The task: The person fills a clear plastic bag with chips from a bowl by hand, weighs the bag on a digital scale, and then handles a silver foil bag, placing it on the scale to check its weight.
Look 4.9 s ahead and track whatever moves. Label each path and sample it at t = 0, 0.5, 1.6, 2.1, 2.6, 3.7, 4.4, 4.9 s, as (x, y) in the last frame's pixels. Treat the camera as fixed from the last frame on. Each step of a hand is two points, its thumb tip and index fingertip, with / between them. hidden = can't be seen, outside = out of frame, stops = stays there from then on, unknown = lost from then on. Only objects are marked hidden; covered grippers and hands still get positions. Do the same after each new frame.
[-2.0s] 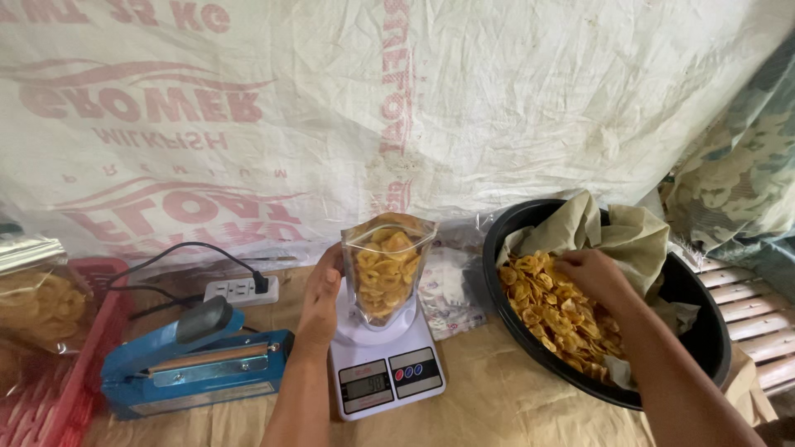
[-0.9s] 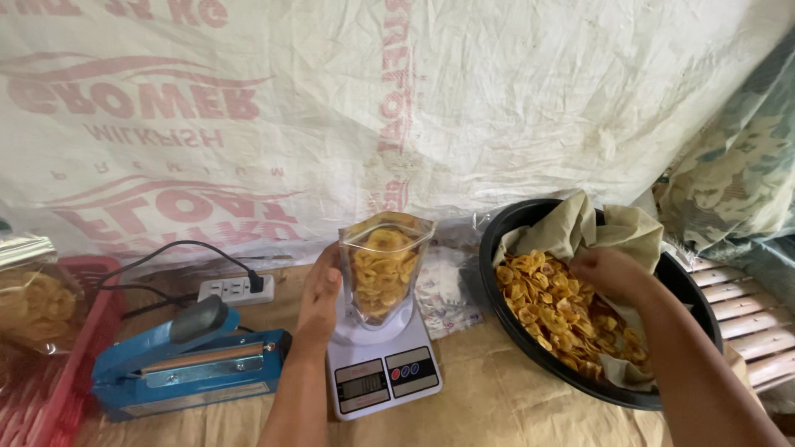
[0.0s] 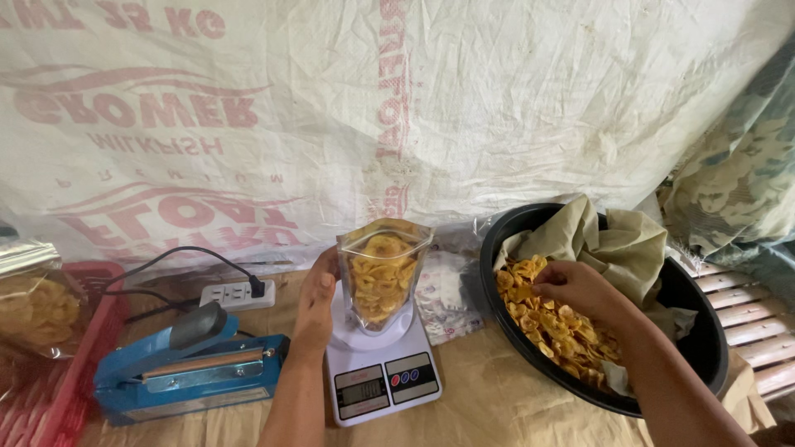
round banana chip: hidden (515, 247) (399, 231) (399, 231) (399, 231) (399, 231) (396, 234) (381, 232)
right hand: (533, 291)/(536, 289) (529, 246)/(525, 234) (517, 256)/(514, 242) (564, 309)/(560, 300) (523, 266)/(518, 258) (416, 218)/(405, 210) (396, 229)/(386, 221) (369, 227)/(378, 226)

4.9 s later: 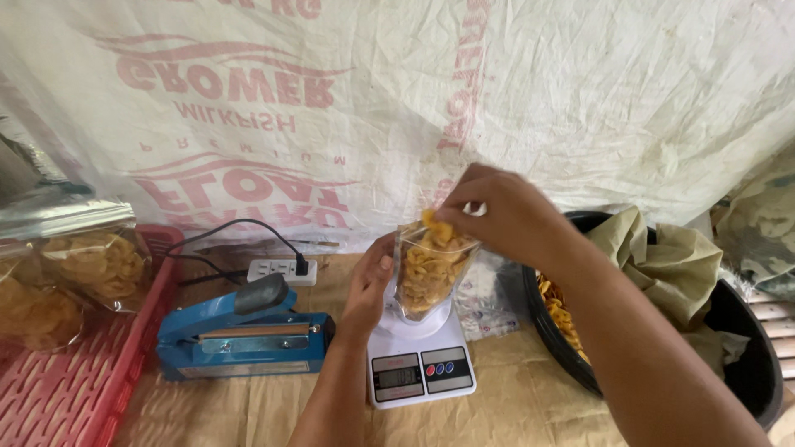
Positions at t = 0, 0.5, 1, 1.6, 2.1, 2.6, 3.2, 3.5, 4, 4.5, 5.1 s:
clear zip pouch of banana chips: (431, 266) (431, 266) (434, 267) (433, 269) (423, 275) (437, 279) (436, 275) (432, 264) (437, 202) (436, 211) (460, 229)
left hand: (390, 257)/(402, 236) (398, 262)/(400, 239) (408, 269)/(402, 242) (429, 284)/(418, 249) (428, 286)/(421, 257) (438, 289)/(421, 224) (395, 262)/(396, 246) (395, 278)/(397, 275) (406, 260)/(415, 253) (405, 271)/(412, 258) (436, 290)/(440, 271)
right hand: (440, 216)/(445, 216) (590, 232)/(595, 224) (501, 234)/(469, 224) (480, 257)/(435, 227) (457, 267)/(413, 236) (465, 280)/(461, 256) (482, 255)/(478, 234) (462, 282)/(463, 281) (468, 217)/(466, 223) (476, 217)/(468, 202) (516, 207)/(492, 199)

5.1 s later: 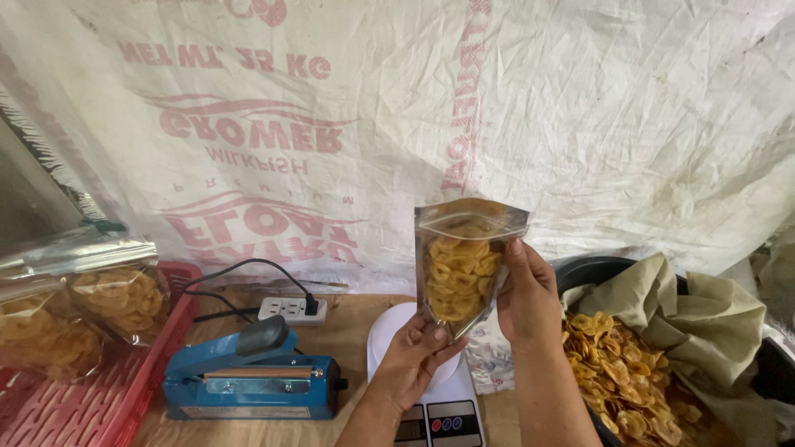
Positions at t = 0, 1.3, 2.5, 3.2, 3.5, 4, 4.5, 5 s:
clear zip pouch of banana chips: (465, 267) (437, 287) (427, 327) (423, 316) (420, 316) (426, 314) (437, 330) (430, 329)
left hand: (440, 330)/(446, 311) (422, 253)/(440, 250) (441, 290)/(452, 272) (430, 294)/(433, 255) (429, 292)/(427, 257) (429, 298)/(419, 247) (439, 321)/(430, 310) (434, 312)/(427, 306)
right hand: (518, 244)/(495, 237) (476, 271)/(472, 250) (470, 310)/(473, 296) (469, 287)/(467, 263) (458, 296)/(465, 257) (468, 283)/(468, 261) (461, 304)/(456, 291) (457, 301)/(452, 295)

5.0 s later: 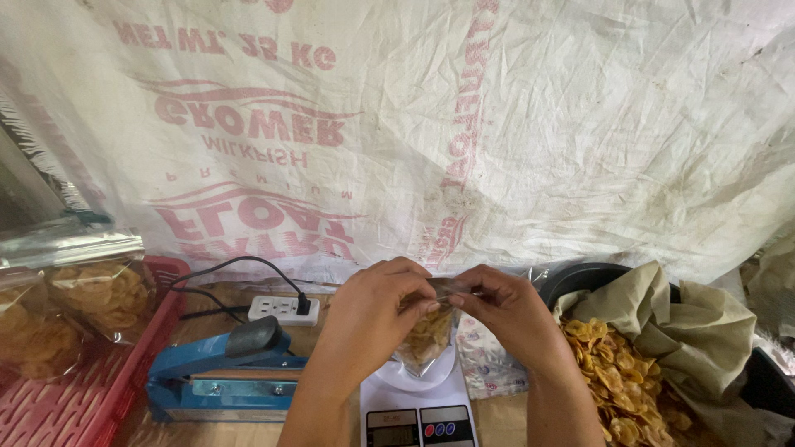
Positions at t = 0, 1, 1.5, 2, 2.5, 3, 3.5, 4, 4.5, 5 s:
clear zip pouch of banana chips: (427, 328) (424, 323) (428, 319) (438, 313) (447, 311) (448, 299) (451, 310) (446, 312) (448, 313) (445, 318)
left hand: (432, 309)/(425, 303) (419, 291)/(410, 246) (425, 292)/(426, 259) (431, 291)/(421, 244) (426, 270)/(406, 221) (449, 272)/(452, 266) (445, 267)/(453, 265) (435, 262)/(441, 255) (434, 270)/(444, 266) (430, 264)/(439, 262)
right hand: (454, 300)/(449, 294) (451, 289)/(450, 289) (450, 294)/(449, 269) (456, 292)/(455, 287) (487, 285)/(484, 277) (482, 282)/(482, 271) (490, 277)/(487, 272) (494, 279)/(489, 268) (489, 276)/(484, 265) (488, 278)/(484, 265)

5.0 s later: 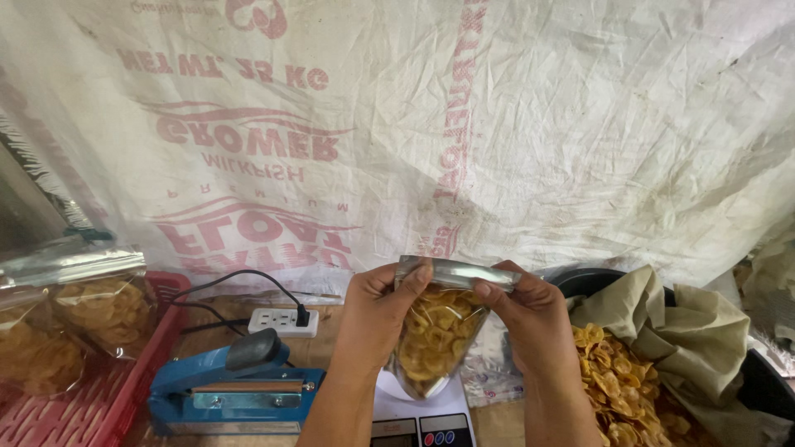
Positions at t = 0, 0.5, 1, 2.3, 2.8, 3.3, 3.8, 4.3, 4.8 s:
clear zip pouch of banana chips: (440, 325) (450, 383) outside outside outside outside outside outside outside
blue heat sealer with hinged arm: (236, 390) (236, 390) (236, 390) (218, 393) stops
left hand: (424, 273)/(433, 271) (449, 405)/(433, 324) outside/(239, 430) (217, 428)/(226, 429) (218, 432)/(231, 430) (223, 431)/(229, 433) (222, 436)/(235, 437) (204, 439)/outside outside/(226, 446)
right hand: (481, 286)/(477, 273) (494, 334)/(491, 332) (300, 364)/(289, 322) (260, 388)/(244, 365) (263, 388)/(247, 362) (269, 387)/(253, 362) (270, 387)/(254, 364) stops

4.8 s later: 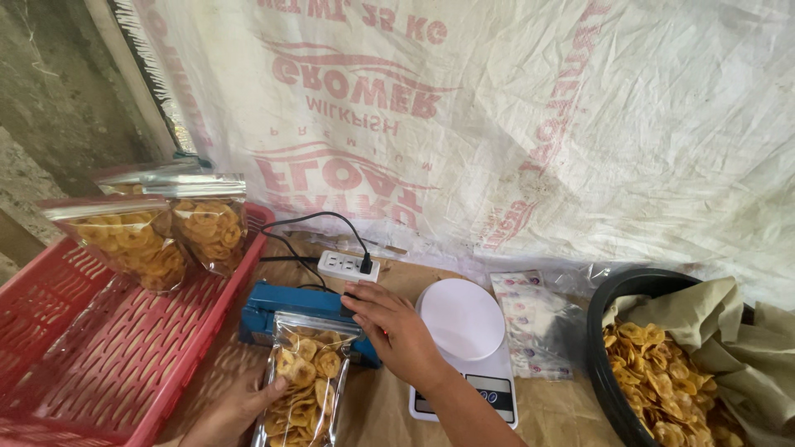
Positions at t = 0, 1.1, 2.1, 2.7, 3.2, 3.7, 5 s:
clear zip pouch of banana chips: (307, 384) (306, 385) (369, 413) (143, 261) (176, 257) (171, 262) (171, 262)
left hand: (283, 380)/(294, 364) (292, 386)/(294, 370) outside/(365, 397) (151, 286)/(137, 260) (142, 294)/(130, 278) (30, 290)/outside (509, 310)/(536, 273)
right hand: (356, 320)/(343, 300) (354, 321)/(342, 298) (406, 370)/(402, 371) (445, 371)/(433, 353) (433, 389)/(422, 377) (399, 268)/(411, 235) (537, 270)/(525, 268)

